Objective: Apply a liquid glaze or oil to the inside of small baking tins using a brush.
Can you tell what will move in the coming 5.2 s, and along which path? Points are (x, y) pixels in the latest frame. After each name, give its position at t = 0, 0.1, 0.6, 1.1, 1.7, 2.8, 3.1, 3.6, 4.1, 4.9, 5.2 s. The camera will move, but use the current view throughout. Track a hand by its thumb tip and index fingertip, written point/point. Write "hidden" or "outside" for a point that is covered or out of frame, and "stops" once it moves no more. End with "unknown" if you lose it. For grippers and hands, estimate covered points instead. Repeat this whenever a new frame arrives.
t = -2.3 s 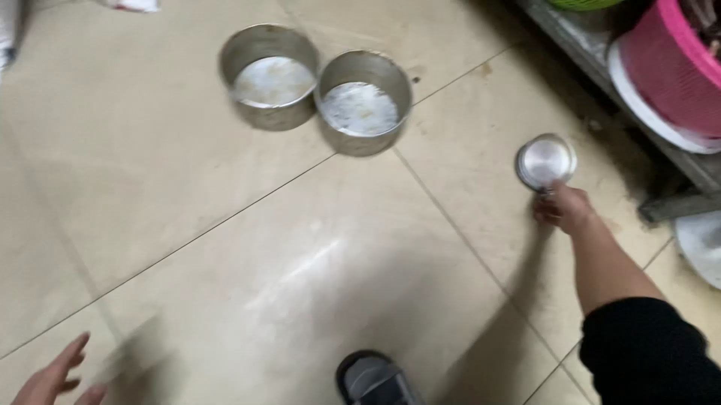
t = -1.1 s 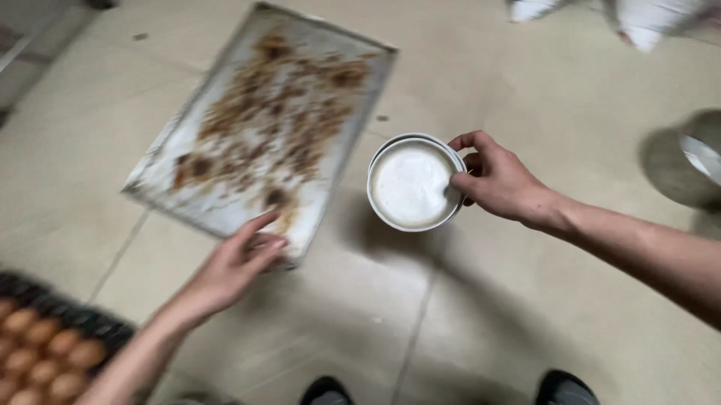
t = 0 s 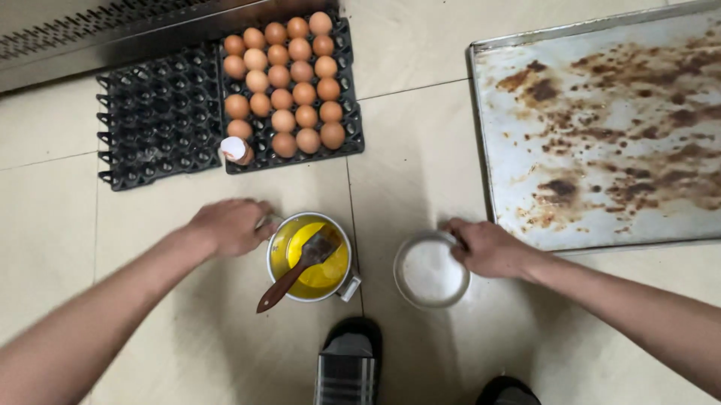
small round metal baking tin: (431, 270) (436, 277) (455, 297) stops
stack of small round metal tins: (430, 271) (435, 276) (454, 301) stops
two-handled metal pot of yellow liquid: (310, 258) (310, 258) (302, 254) (360, 226) (433, 187) (439, 172) stops
pastry brush with brown handle: (302, 266) (302, 266) (302, 266) (302, 266) (302, 266) (382, 157) (380, 149) (397, 137) (411, 154) (370, 157) (389, 148)
left hand: (275, 223)/(270, 215) (262, 227)/(258, 215) (259, 229)/(254, 231) (309, 194)/(305, 208) (398, 150)/(386, 132) (389, 150)/(390, 152) (389, 146)/(388, 151) (411, 142)/(399, 155) (435, 156)/(427, 156) (380, 155)/(387, 150) (406, 152)/(411, 144)
right hand: (450, 256)/(447, 245) (452, 261)/(450, 248) (357, 299)/(355, 310) (411, 257)/(411, 276) (462, 235)/(462, 260) (461, 212)/(451, 238) (461, 210)/(450, 235) (462, 209)/(448, 234) (462, 207)/(449, 236) (457, 210)/(441, 236) (462, 206)/(441, 238)

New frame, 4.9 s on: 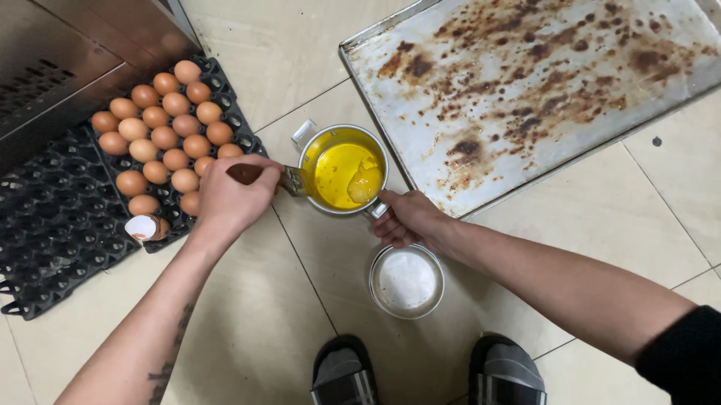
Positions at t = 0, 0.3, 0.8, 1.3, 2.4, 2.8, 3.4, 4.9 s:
small round metal baking tin: (408, 280) (408, 280) (408, 280) (408, 280) (460, 272) (488, 193) (428, 296) (535, 205)
pastry brush with brown handle: (274, 178) (280, 166) (285, 179) (274, 164) (304, 162) (318, 163) (318, 160) (325, 160)
left hand: (276, 175)/(284, 166) (290, 166)/(296, 155) (287, 174)/(295, 173) (279, 162)/(287, 156) (307, 159)/(311, 151) (326, 160)/(325, 156) (323, 154)/(320, 155) (341, 161)/(340, 158)
right hand: (380, 196)/(376, 225) (381, 192)/(375, 228) (378, 197)/(372, 227) (368, 212)/(383, 249) (464, 243)/(455, 239) (516, 186)/(513, 178) (444, 282)/(445, 257) (591, 177)/(544, 177)

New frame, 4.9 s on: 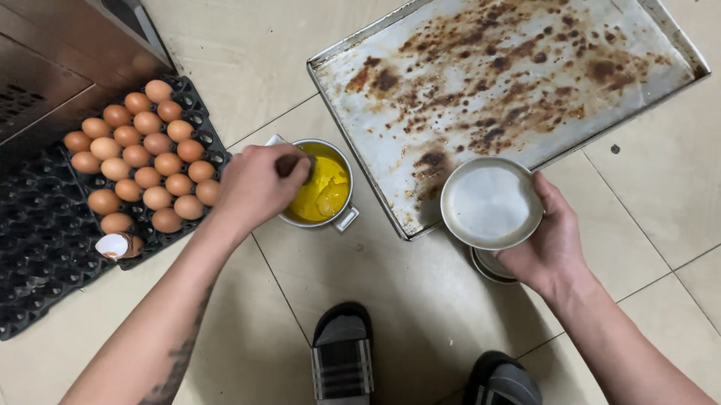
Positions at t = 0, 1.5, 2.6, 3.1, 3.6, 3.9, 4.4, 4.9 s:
small round metal baking tin: (491, 204) (453, 221) (467, 226) (475, 225) (481, 222) (481, 227) (491, 236) (495, 250)
pastry brush with brown handle: (293, 166) (288, 196) (452, 249) (448, 222) (459, 233) (486, 272) (486, 246) (481, 236)
left hand: (305, 168)/(305, 164) (293, 199)/(300, 191) (437, 285)/(460, 265) (455, 244)/(449, 236) (450, 259)/(457, 246) (486, 303)/(506, 278) (465, 282)/(498, 265) (462, 276)/(494, 259)
right hand: (540, 176)/(500, 177) (493, 184)/(452, 190) (511, 192)/(460, 199) (516, 193)/(456, 195) (525, 192)/(467, 191) (526, 194)/(475, 199) (524, 196)/(473, 222) (520, 205)/(472, 229)

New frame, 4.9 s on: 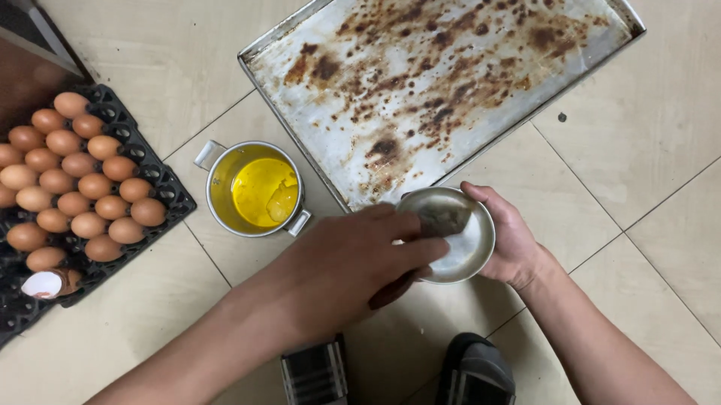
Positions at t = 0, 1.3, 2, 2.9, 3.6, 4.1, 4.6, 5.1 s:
small round metal baking tin: (451, 234) (451, 221) (439, 207) (427, 210) (423, 207) (419, 219) (424, 223) (425, 223)
pastry brush with brown handle: (426, 231) (405, 208) (314, 202) (214, 172) (218, 213) (374, 228) (390, 224) (394, 221)
left hand: (411, 274)/(441, 253) (413, 235)/(418, 209) (319, 212)/(334, 195) (216, 166)/(223, 164) (235, 203)/(239, 187) (370, 270)/(389, 241) (371, 270)/(393, 242) (383, 261)/(398, 233)
right hand: (471, 186)/(427, 215) (488, 173)/(430, 181) (481, 163)/(430, 173) (461, 161)/(416, 175) (457, 157)/(412, 171) (451, 173)/(401, 187) (455, 177)/(408, 192) (454, 180)/(415, 188)

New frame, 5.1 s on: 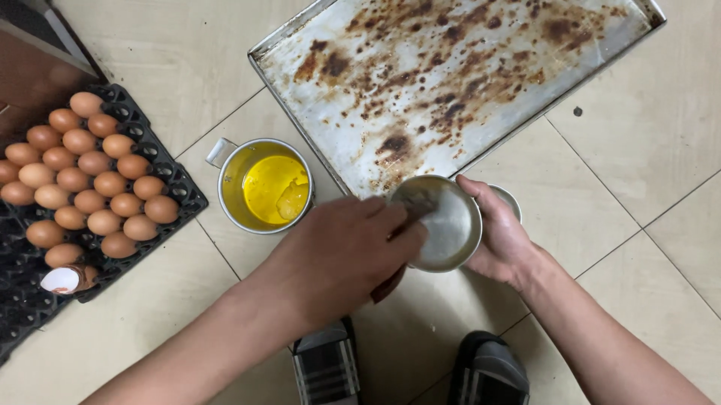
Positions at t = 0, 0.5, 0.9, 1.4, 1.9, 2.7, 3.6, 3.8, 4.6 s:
small round metal baking tin: (437, 223) (444, 222) (445, 211) (445, 207) (447, 204) (448, 207) (453, 208) (459, 211) (456, 214)
pastry brush with brown handle: (406, 222) (426, 232) (411, 249) (410, 229) (412, 210) (413, 208) (424, 225) (413, 213) (409, 230)
left hand: (394, 262)/(409, 233) (406, 272)/(432, 258) (410, 282)/(405, 272) (407, 261)/(403, 248) (404, 249)/(406, 230) (408, 242)/(407, 227) (422, 272)/(429, 254) (421, 241)/(434, 211) (406, 274)/(411, 258)
right hand: (468, 179)/(427, 187) (478, 179)/(426, 195) (489, 173)/(440, 178) (491, 178)/(443, 176) (498, 179)/(446, 176) (489, 188)/(442, 159) (508, 172)/(447, 179) (510, 176)/(444, 176) (508, 178)/(452, 176)

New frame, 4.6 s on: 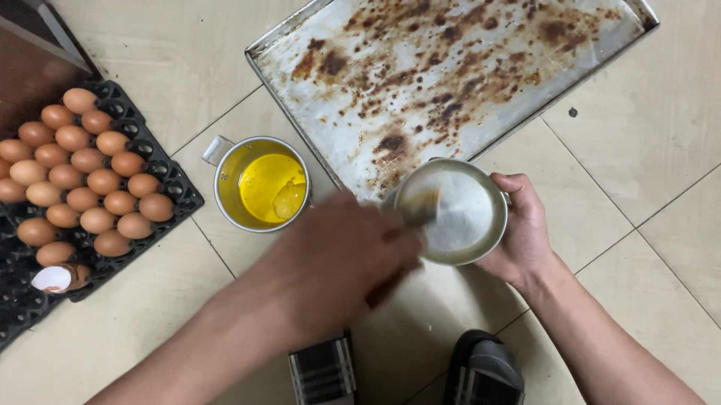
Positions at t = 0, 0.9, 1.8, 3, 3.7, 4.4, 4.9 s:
small round metal baking tin: (452, 211) (450, 212) (453, 211) (450, 215) (458, 194) (528, 24) outside
pastry brush with brown handle: (408, 225) (441, 251) (406, 282) (438, 285) (426, 254) (329, 58) (257, 181)
left hand: (405, 269)/(409, 253) (440, 289)/(449, 277) (420, 298)/(405, 291) (437, 315)/(440, 306) (449, 268)/(460, 259) (316, 79)/(328, 52) (187, 177)/(197, 168)
right hand: (503, 176)/(448, 174) (502, 175)/(456, 187) (503, 176)/(452, 177) (505, 180)/(461, 192) (510, 180)/(452, 141) (574, 32)/(552, 44) outside

